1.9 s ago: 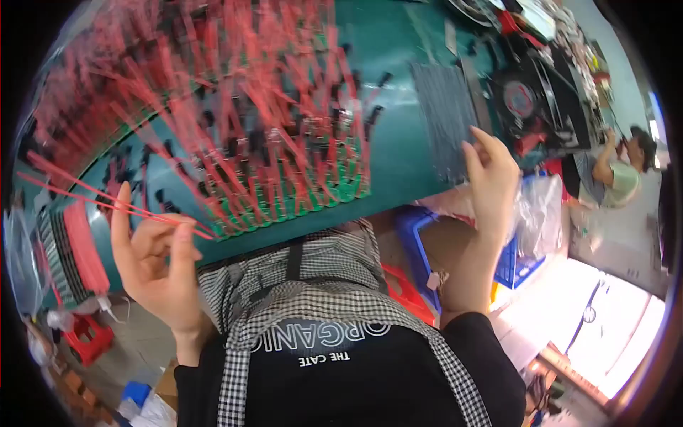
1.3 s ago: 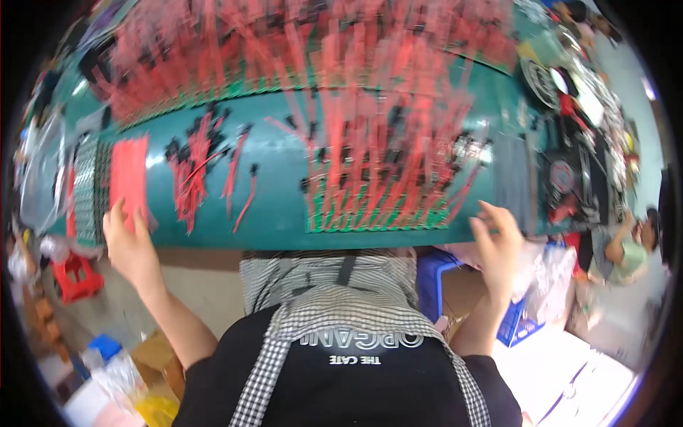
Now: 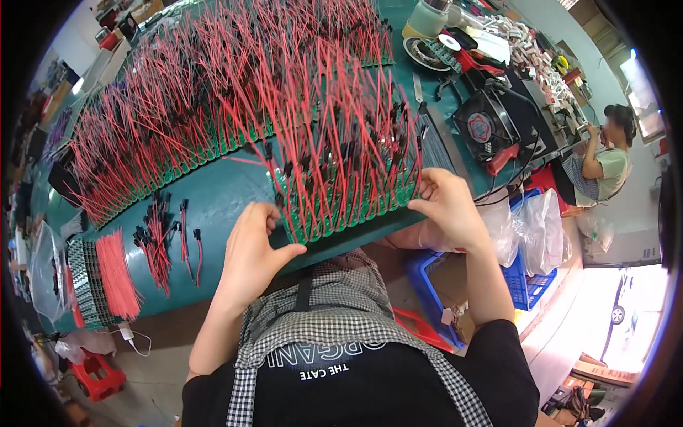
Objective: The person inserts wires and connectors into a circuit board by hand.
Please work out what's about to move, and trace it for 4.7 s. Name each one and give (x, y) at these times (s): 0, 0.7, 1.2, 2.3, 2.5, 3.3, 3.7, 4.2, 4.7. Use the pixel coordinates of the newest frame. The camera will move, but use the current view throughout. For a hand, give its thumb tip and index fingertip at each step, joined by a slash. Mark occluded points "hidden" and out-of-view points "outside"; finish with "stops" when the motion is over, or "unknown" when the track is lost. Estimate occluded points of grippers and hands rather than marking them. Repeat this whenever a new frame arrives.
green circuit board panel full of red wires: (347, 192) (385, 96) (371, 94) (363, 91) stops
green panel of round circuit boards: (81, 280) (81, 280) (81, 280) (81, 280) (81, 280) (84, 269) (85, 266) (76, 278) (259, 255)
left hand: (297, 250)/(273, 219) (349, 130)/(328, 110) (334, 124)/(317, 110) (338, 153)/(325, 142) (150, 216)/(142, 207) (95, 287)/(72, 276) (99, 282)/(76, 271) (90, 293)/(69, 286) (217, 250)/(278, 259)
right hand: (413, 205)/(418, 175) (434, 113)/(437, 98) (414, 111)/(418, 98) (422, 97)/(428, 85) (414, 130)/(411, 112) (318, 220)/(316, 183) (335, 213)/(329, 179) unknown

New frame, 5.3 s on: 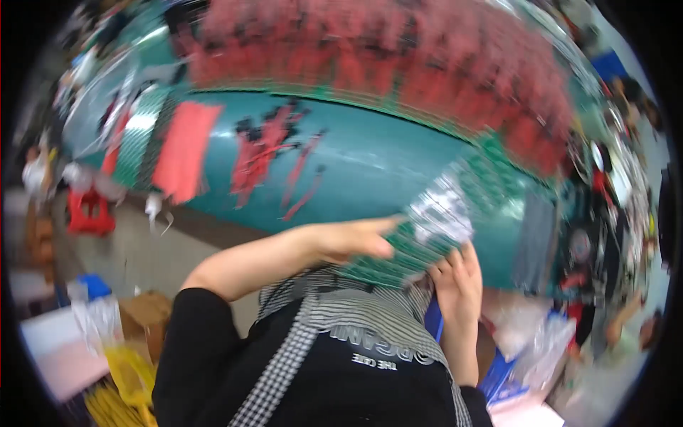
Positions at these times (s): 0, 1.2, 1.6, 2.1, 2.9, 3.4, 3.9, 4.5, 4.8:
green panel of round circuit boards: (432, 219) (412, 215) stops
red-black wire with connector: (306, 195) (383, 219) (394, 231) (387, 210) (399, 155) (401, 156) (397, 156) (388, 157) (388, 157)
red-black wire with connector: (302, 163) (302, 163) (302, 163) (302, 163) (302, 172) (299, 165) (306, 177) (370, 215) (400, 211)
left hand: (385, 252)/(423, 233) (371, 230)/(369, 229) (362, 236)/(359, 237) (355, 230)/(363, 250) (307, 168)/(299, 166) (297, 168)/(293, 161) (301, 181)/(303, 172) (355, 222)/(359, 217) (360, 229)/(362, 229)
right hand: (455, 266)/(456, 230) (379, 224)/(378, 217) (414, 234)/(417, 227) (371, 236)/(375, 231) (384, 183)/(392, 185) (384, 181)/(391, 188) (382, 179)/(389, 181) (364, 225)/(364, 212) (388, 218)/(388, 216)

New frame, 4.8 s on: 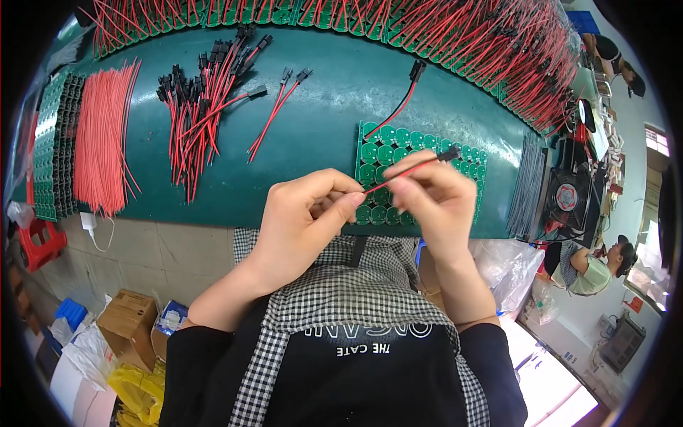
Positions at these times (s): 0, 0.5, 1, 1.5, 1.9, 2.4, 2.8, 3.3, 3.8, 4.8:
red-black wire with connector: (408, 172) (429, 121) (428, 122) (418, 114) (417, 108) stops
red-black wire with connector: (273, 109) (280, 109) (268, 98) (381, 153) (419, 189) (445, 132) (445, 132) (444, 134) (441, 132) (426, 111)
red-black wire with connector: (276, 113) (276, 113) (276, 113) (276, 113) (276, 113) (276, 113) (291, 109) (284, 93) (286, 93) (425, 211)
left hand: (356, 198)/(356, 196) (273, 128)/(259, 121) (257, 120)/(258, 124) (332, 174)/(348, 158) (359, 195)/(354, 170) (290, 135)/(279, 110) (277, 129)/(266, 128) (278, 130)/(278, 112) (284, 132)/(284, 117) (374, 232)/(380, 189)
right hand: (392, 182)/(391, 178) (399, 135)/(407, 138) (397, 133)/(405, 134) (390, 136)/(399, 138) (378, 209)/(375, 191) (414, 146)/(419, 144) (414, 143)/(420, 142) (415, 143)/(417, 139) (412, 142)/(415, 139) (385, 232)/(385, 218)

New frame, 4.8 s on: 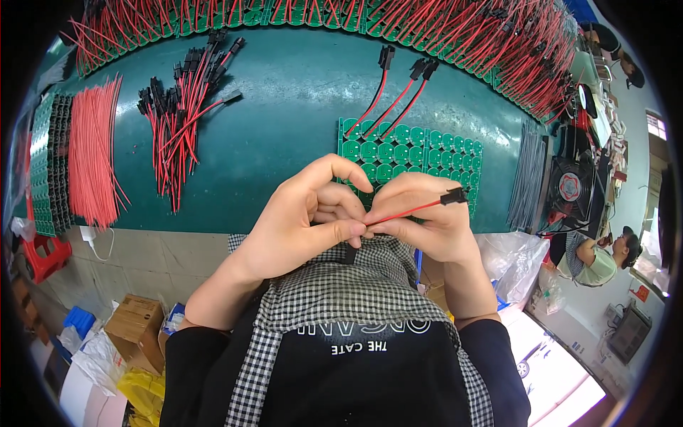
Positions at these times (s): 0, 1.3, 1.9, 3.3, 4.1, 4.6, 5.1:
red-black wire with connector: (414, 209) (447, 128) (441, 121) stops
red-black wire with connector: (198, 115) (302, 158) (408, 203) (456, 133) (453, 124) (440, 114) (440, 114)
red-black wire with connector: hidden hidden hidden (189, 114) (258, 111) (316, 134) (384, 166)
left hand: (361, 232)/(366, 187) (296, 163)/(303, 152) (364, 207)/(367, 204) (190, 139)/(185, 138) (244, 146)/(247, 136) (302, 170)/(313, 162) (336, 188)/(347, 162)
right hand: (374, 232)/(373, 218) (410, 134)/(418, 134) (369, 216)/(372, 189) (425, 140)/(433, 141) (423, 135)/(432, 135) (418, 130)/(427, 130) (412, 141)/(422, 137)

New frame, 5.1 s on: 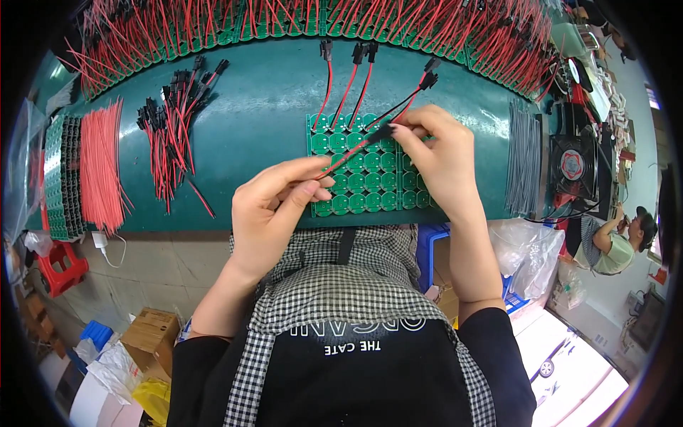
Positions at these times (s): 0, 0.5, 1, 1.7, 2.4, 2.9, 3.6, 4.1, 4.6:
red-black wire with connector: (351, 154) (400, 195) (449, 108) (444, 112) (415, 104) stops
red-black wire with connector: hidden hidden hidden (154, 144) (387, 188) (416, 220) (460, 111) (457, 111) (445, 101)
red-black wire with connector: hidden hidden hidden hidden hidden hidden (167, 147) (184, 135) (359, 184)
left hand: (314, 182)/(322, 157) (345, 211)/(342, 181) (187, 131)/(158, 126) (166, 135)/(162, 146) (350, 204)/(344, 208) (352, 223)/(362, 218) (173, 145)/(170, 153) (179, 145)/(185, 126) (343, 194)/(342, 149)
right hand: (390, 132)/(401, 127) (360, 213)/(358, 201) (418, 123)/(425, 121) (415, 121)/(423, 124) (364, 208)/(359, 189) (372, 229)/(373, 218) (431, 125)/(437, 127) (428, 124)/(435, 126) (387, 194)/(390, 178)

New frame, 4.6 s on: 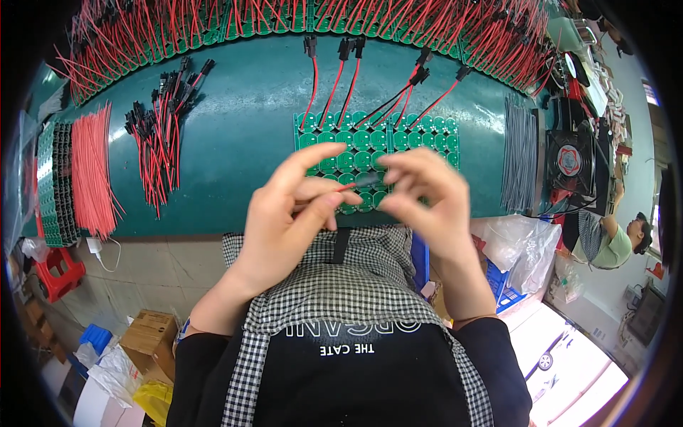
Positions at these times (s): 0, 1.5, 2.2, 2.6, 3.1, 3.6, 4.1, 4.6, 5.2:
red-black wire with connector: (350, 186) (468, 112) (466, 112) (464, 113) (461, 113) stops
red-black wire with connector: hidden (145, 139) (126, 134) (141, 127) (377, 175) (417, 196) (497, 126) (474, 115) (474, 118)
left hand: (335, 195)/(333, 148) (160, 137)/(158, 141) (134, 143)/(140, 133) (160, 149)/(165, 133) (332, 201)/(341, 177) (361, 209)/(361, 165) (254, 153)/(248, 121) (163, 131)/(154, 139) (140, 142)/(139, 138)
right hand: (380, 194)/(383, 177) (436, 126)/(442, 124) (434, 126)/(441, 125) (433, 125)/(441, 124) (435, 132)/(436, 124) (380, 214)/(378, 195) (460, 135)/(459, 141) (446, 125)/(448, 123) (446, 123)/(451, 123)

